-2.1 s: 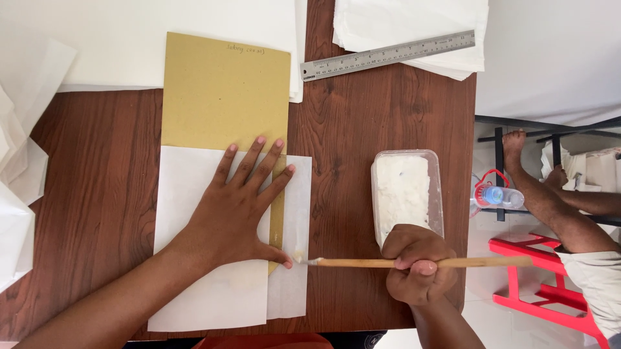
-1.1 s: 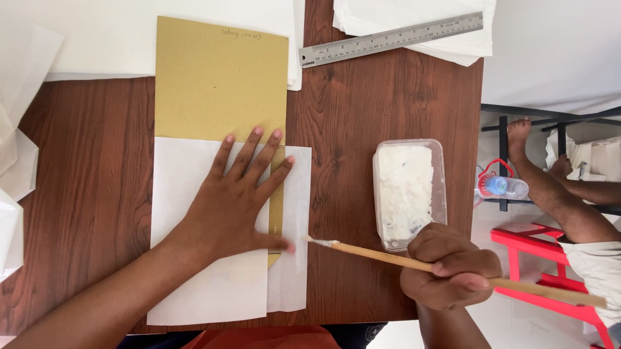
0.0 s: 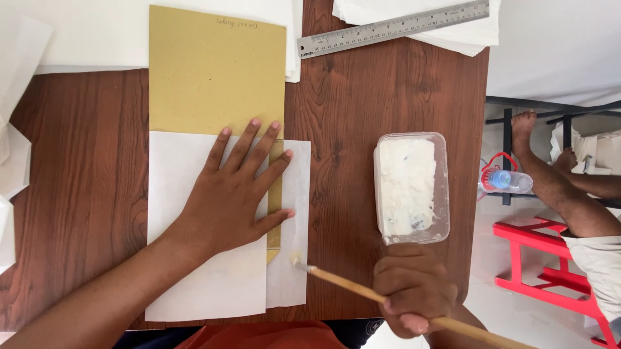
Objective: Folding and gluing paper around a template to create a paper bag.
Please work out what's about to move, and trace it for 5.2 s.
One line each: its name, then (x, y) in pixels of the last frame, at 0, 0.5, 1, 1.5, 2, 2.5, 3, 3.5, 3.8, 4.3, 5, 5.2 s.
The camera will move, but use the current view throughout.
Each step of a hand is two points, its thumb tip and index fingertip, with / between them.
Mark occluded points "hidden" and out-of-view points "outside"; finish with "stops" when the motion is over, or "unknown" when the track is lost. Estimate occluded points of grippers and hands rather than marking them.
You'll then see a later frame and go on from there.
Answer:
wooden glue brush: (412, 309) (426, 303) (380, 299) (403, 289) (546, 235) (541, 220) (536, 206) (516, 223) (443, 274) (393, 267) (410, 250) (468, 213)
right hand: (419, 323)/(395, 306) (456, 323)/(418, 301) (378, 300)/(376, 305) (399, 289)/(385, 292) outside/(576, 247) (585, 229)/(532, 216) (583, 212)/(530, 204) (600, 232)/(538, 222) (490, 277)/(449, 266) (415, 255)/(390, 266) (446, 233)/(418, 246) (537, 184)/(496, 203)

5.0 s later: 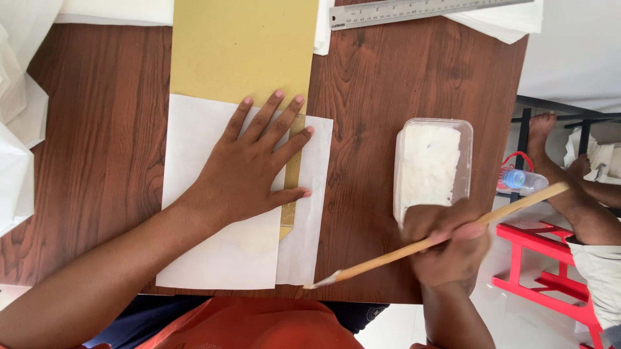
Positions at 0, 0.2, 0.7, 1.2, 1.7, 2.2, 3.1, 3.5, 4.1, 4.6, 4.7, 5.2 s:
wooden glue brush: (435, 239) (501, 206) (475, 171) (465, 174) (464, 173) (457, 177) stops
white paper sheet folded into a bag: (244, 197) (244, 197) (244, 197) (244, 197) (244, 197) (244, 197) (237, 205) (239, 200) (235, 200) (227, 203) (228, 200) (227, 197)
left hand: (311, 192)/(309, 131) (309, 194)/(306, 124) (303, 156)/(307, 120) (294, 144)/(304, 121) (289, 139)/(302, 122) (271, 128)/(288, 117) (257, 157)/(262, 126) (260, 157)/(260, 130) (246, 164)/(267, 133) (248, 174)/(258, 132) stops
right hand: (475, 226)/(440, 237) (578, 182)/(528, 200) (522, 135)/(496, 151) (510, 135)/(480, 152) (512, 133)/(481, 150) (546, 148)/(493, 184) (289, 244)/(315, 208) (290, 223)/(313, 198) (293, 156)/(301, 147) (313, 163)/(287, 144) (313, 163)/(288, 141) (304, 161)/(285, 138)

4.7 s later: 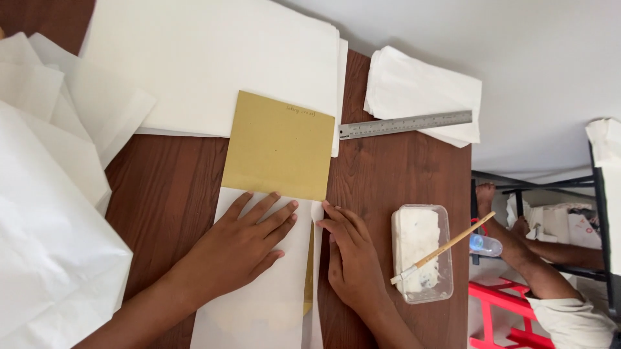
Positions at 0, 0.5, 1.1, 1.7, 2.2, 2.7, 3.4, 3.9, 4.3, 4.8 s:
left hand: (283, 252)/(292, 216) (285, 251)/(295, 215) (283, 255)/(296, 221) (283, 255)/(296, 221) (283, 254)/(295, 222) (283, 255)/(295, 223) (282, 255)/(295, 222) (282, 254)/(294, 223) (279, 246)/(297, 221) (303, 241)/(300, 207)
right hand: (338, 242)/(318, 225) (330, 240)/(314, 222) (323, 240)/(313, 213) (309, 239)/(320, 244) (306, 235)/(312, 241) (304, 235)/(310, 242) (325, 243)/(314, 229) (310, 236)/(309, 221) (329, 245)/(321, 227) outside

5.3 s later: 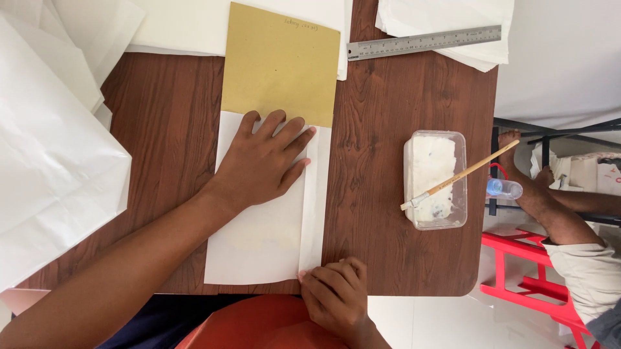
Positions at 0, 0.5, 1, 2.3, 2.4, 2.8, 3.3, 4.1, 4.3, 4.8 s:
white paper sheet folded into a bag: (270, 199) (269, 198) (268, 199) (270, 198) (271, 200) (282, 207) (280, 210) (283, 214) (289, 214) (285, 199)
left hand: (308, 160)/(307, 129) (305, 156)/(307, 128) (290, 155)/(308, 128) (289, 151)/(307, 127) (289, 150)/(306, 128) (270, 232)/(287, 201) (258, 287)/(273, 268) (238, 264)/(276, 237) (238, 254)/(280, 218) (261, 223)/(280, 181)
right hand: (303, 270)/(303, 282) (300, 273)/(298, 283) (297, 301)/(294, 300) outside/(289, 288) (309, 336)/(293, 288) (311, 201)/(314, 158) (330, 180)/(330, 145) (335, 186)/(327, 174) (325, 219)/(321, 219) (313, 222)/(314, 219)

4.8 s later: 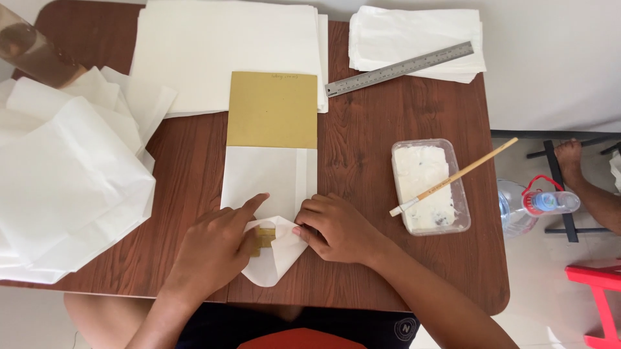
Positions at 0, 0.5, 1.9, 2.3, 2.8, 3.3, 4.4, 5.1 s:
left hand: (251, 234)/(264, 197) (265, 214)/(259, 215) (274, 186)/(259, 190) (258, 182)/(253, 186) (265, 182)/(265, 190) (253, 181)/(257, 178) (248, 194)/(266, 182) (250, 201)/(271, 184)
right hand: (294, 230)/(300, 229) (291, 219)/(293, 216) (280, 205)/(282, 200) (284, 207)/(271, 190) (280, 203)/(275, 189) (285, 206)/(271, 189) (261, 320)/(238, 254) (265, 300)/(250, 264)

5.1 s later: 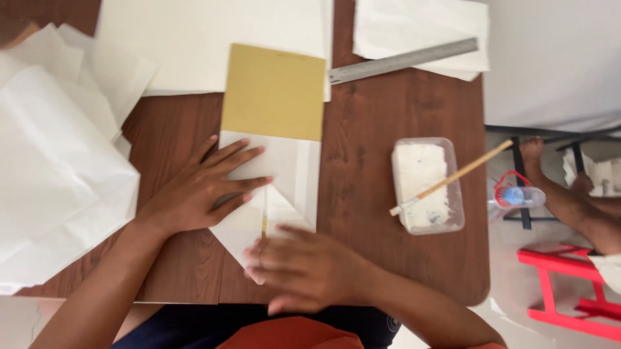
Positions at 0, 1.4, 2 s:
wooden glue brush: (451, 178) (460, 169) (554, 190)
left hand: (249, 198)/(273, 179) (249, 209)/(272, 179) (239, 204)/(256, 175)
right hand: (273, 307)/(255, 269) (477, 152)/(471, 170) (536, 173)/(523, 173)

